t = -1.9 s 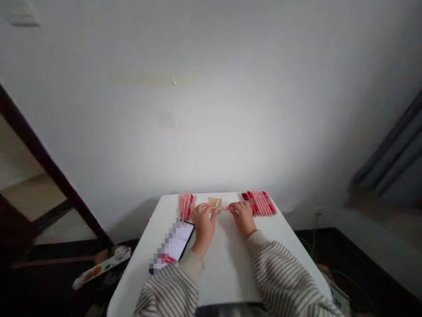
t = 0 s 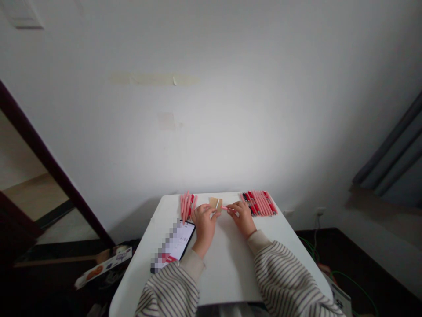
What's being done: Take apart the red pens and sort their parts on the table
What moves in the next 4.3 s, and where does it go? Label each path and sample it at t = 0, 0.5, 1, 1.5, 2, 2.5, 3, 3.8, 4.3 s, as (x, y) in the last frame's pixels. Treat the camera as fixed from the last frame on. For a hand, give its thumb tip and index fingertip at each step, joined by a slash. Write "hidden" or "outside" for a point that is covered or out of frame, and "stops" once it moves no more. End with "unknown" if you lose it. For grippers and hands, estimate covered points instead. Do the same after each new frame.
white pen refill: (217, 204) (217, 204) (217, 204) (217, 204) (216, 206) (218, 207) (222, 210) stops
left hand: (217, 213)/(217, 211) (215, 215)/(214, 212) (213, 216)/(212, 214) (214, 217)/(213, 215) (213, 216)/(213, 216) (211, 214)/(212, 214) (217, 214)/(218, 214) (208, 213)/(208, 211) (206, 212)/(204, 212)

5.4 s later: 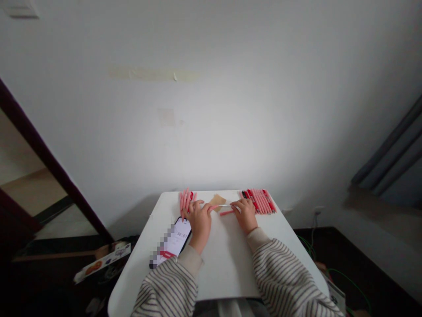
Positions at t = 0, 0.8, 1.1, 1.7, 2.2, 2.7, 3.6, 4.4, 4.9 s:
red pen grip section: (226, 213) (226, 213) (226, 213) (226, 213) (226, 213) (226, 213) (230, 204) (230, 204) (226, 207)

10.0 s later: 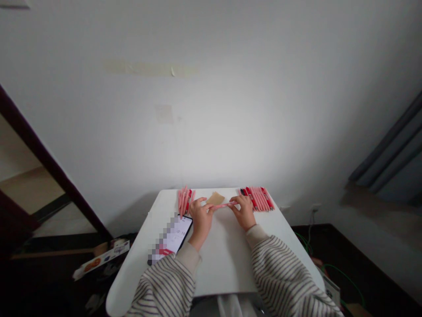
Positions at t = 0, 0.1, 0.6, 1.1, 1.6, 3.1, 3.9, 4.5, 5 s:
red pen barrel: (218, 206) (218, 206) (218, 205) (219, 206) (219, 205) (237, 200) stops
small brown paper square: (216, 199) (216, 199) (216, 199) (216, 199) (216, 199) (216, 200) (222, 210) stops
left hand: (213, 205)/(214, 206) (213, 205)/(214, 206) (213, 205)/(214, 206) (213, 206)/(213, 207) (213, 206)/(213, 206) (219, 213)/(217, 207) (219, 215)/(221, 212) stops

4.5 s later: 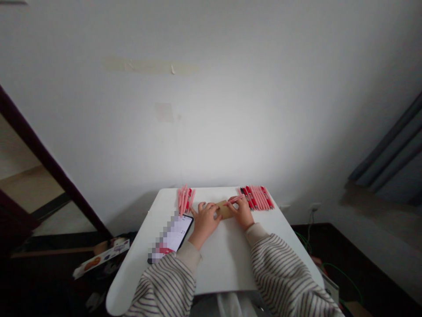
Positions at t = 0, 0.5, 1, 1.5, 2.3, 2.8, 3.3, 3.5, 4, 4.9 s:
red pen barrel: (237, 201) (238, 201) (238, 200) (237, 200) (239, 199) (239, 198) (240, 196) (240, 196) (241, 196) (245, 192)
small brown paper square: (224, 210) (224, 210) (225, 210) (224, 210) (224, 209) (224, 210) (221, 207) (219, 206) (215, 199) (214, 199)
left hand: (220, 216)/(218, 208) (220, 216)/(219, 209) (220, 216)/(219, 210) (220, 216)/(219, 210) (221, 216)/(219, 209) (220, 216)/(219, 209) (218, 214)/(218, 207) (216, 212)/(217, 205) (212, 205)/(212, 201) (211, 206)/(212, 204)
right hand: (228, 202)/(226, 204) (227, 202)/(227, 204) (227, 202)/(227, 204) (229, 202)/(227, 204) (231, 202)/(230, 202) (231, 201)/(231, 202) (236, 197)/(235, 201) (236, 198)/(236, 199) (238, 197)/(236, 196) (246, 194)/(246, 194)

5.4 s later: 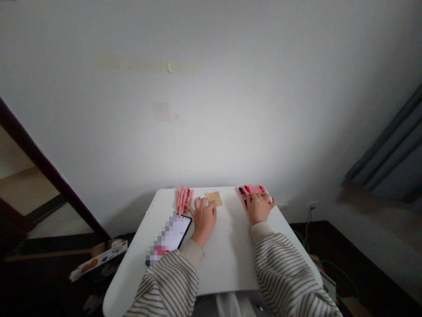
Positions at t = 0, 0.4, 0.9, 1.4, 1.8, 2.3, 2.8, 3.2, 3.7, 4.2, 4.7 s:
left hand: (214, 209)/(216, 204) (220, 212)/(222, 206) (220, 213)/(221, 206) (234, 209)/(236, 203) (238, 206)/(240, 199) (239, 204)/(241, 197) (238, 204)/(240, 197) (228, 204)/(229, 197) (215, 208)/(213, 203) (214, 208)/(211, 205) (191, 203)/(191, 200)
right hand: (249, 194)/(248, 196) (246, 196)/(247, 198) (248, 196)/(248, 197) (249, 198)/(249, 197) (250, 198)/(249, 198) (250, 198)/(250, 197) (250, 198)/(250, 196) (246, 199)/(246, 196) (229, 206)/(226, 203) (229, 207)/(226, 207) (229, 207)/(226, 207)

